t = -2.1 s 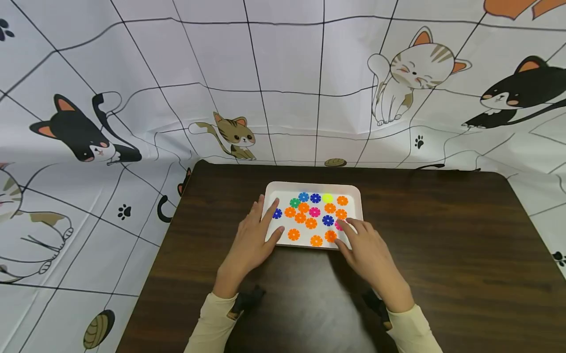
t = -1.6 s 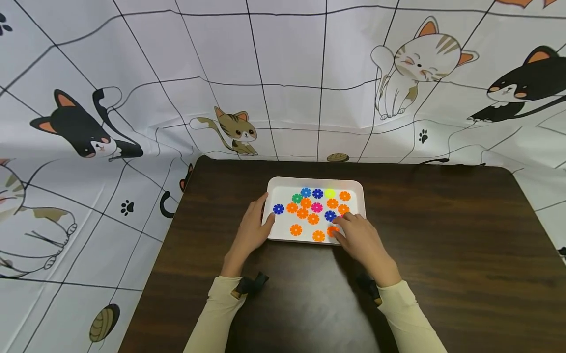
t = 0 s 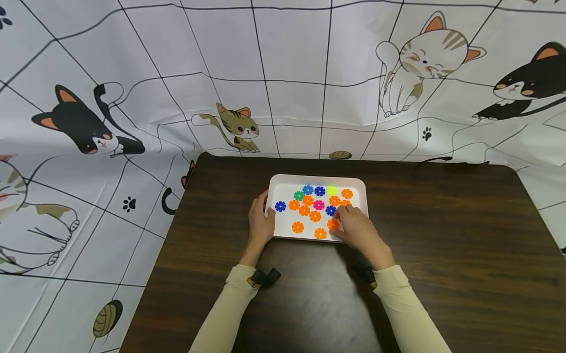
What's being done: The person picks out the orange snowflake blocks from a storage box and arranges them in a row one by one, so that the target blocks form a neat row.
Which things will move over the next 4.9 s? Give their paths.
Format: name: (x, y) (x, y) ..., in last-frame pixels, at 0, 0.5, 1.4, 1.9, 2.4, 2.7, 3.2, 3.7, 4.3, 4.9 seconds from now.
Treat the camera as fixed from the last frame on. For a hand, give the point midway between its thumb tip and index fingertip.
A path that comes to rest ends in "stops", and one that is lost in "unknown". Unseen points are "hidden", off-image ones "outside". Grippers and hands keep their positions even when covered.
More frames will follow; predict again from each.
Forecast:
orange snowflake block: (333, 225) (333, 226) (350, 209) (376, 196) (377, 197) (375, 198) stops
right hand: (331, 225) (331, 226) (345, 211) (370, 197) (372, 197) (370, 198) (369, 199) (368, 194) (334, 208) (312, 219)

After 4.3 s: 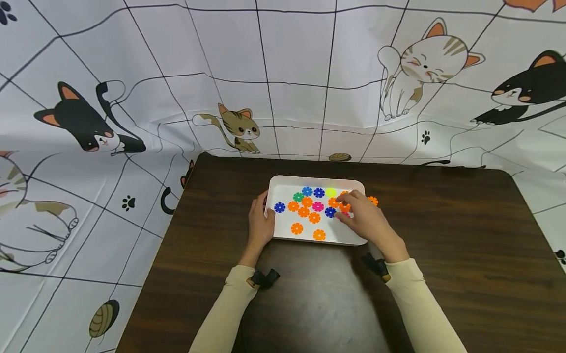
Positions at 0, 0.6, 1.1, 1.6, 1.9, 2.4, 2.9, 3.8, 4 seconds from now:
orange snowflake block: (314, 218) (314, 218) (314, 218) (315, 217) (321, 212) (344, 205) (365, 198) (385, 199) (386, 201)
right hand: (333, 209) (311, 220) (309, 220) (312, 218) (318, 214) (335, 206) (360, 199) (380, 199) (381, 200)

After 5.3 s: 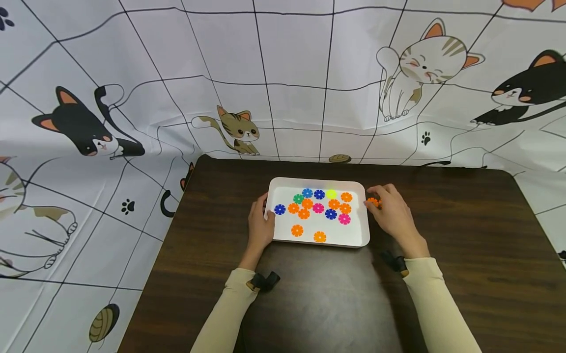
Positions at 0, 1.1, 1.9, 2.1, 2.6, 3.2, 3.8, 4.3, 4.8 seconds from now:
orange snowflake block: (320, 237) (320, 237) (321, 230) (320, 227) (329, 220) (355, 206) (384, 200) (400, 201) (399, 204)
right hand: (363, 198) (318, 235) (316, 231) (316, 229) (324, 221) (350, 208) (377, 200) (392, 200) (393, 203)

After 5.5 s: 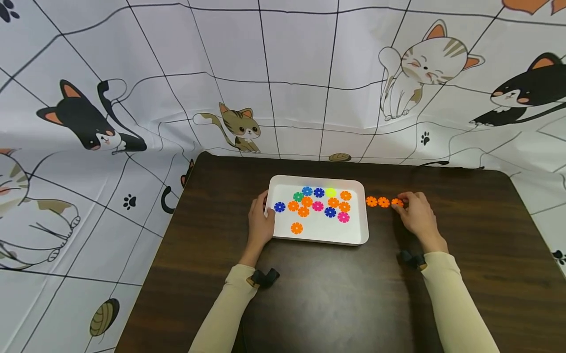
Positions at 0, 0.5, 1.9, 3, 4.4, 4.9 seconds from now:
orange snowflake block: (296, 228) (296, 228) (297, 228) (316, 215) (393, 203) (408, 202)
right hand: (391, 201) (374, 196) (293, 230) (313, 216) (387, 204) (401, 202)

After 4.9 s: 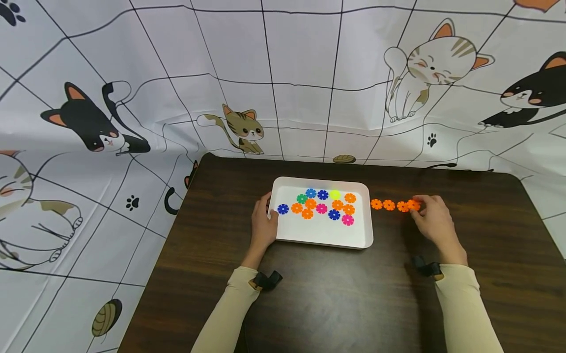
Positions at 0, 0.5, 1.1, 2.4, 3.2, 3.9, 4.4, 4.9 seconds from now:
orange snowflake block: (348, 209) (348, 209) (348, 209) (348, 209) (348, 209) (347, 209) (351, 206) (368, 200)
right hand: (407, 205) (412, 208) (408, 204) (351, 210) (343, 210) (343, 209) (347, 206) (363, 201)

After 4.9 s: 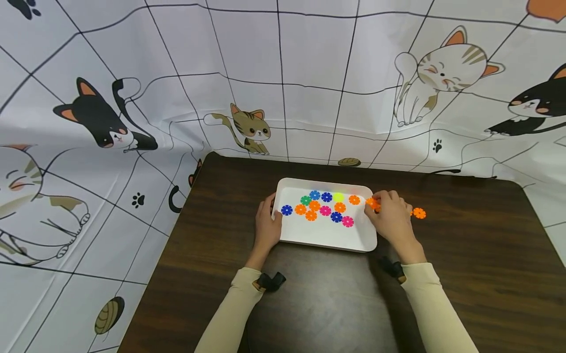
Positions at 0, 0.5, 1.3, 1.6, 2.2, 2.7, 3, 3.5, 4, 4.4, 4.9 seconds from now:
orange snowflake block: (372, 203) (394, 206) (430, 210) (434, 212) stops
right hand: (367, 204) (390, 205) (424, 208) (429, 210) (428, 212) (429, 212) (423, 207) (396, 202) (367, 200) (346, 205) (338, 208)

